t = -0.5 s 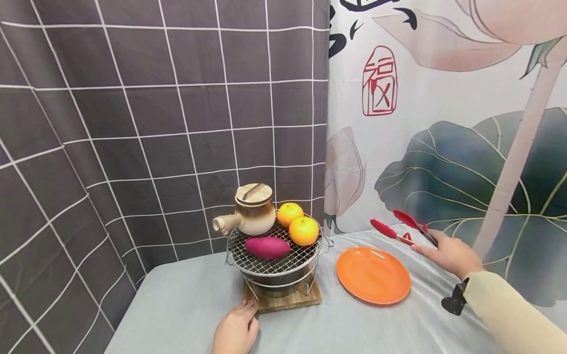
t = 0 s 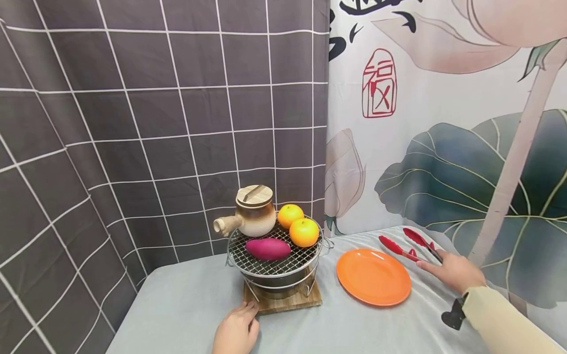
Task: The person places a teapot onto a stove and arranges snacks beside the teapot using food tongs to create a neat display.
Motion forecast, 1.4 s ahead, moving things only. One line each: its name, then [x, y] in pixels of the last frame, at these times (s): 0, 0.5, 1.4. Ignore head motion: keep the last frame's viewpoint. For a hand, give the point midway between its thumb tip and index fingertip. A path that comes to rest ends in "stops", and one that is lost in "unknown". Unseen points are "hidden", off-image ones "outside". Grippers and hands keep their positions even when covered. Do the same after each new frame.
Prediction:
right hand: [436, 261] [439, 273] unknown

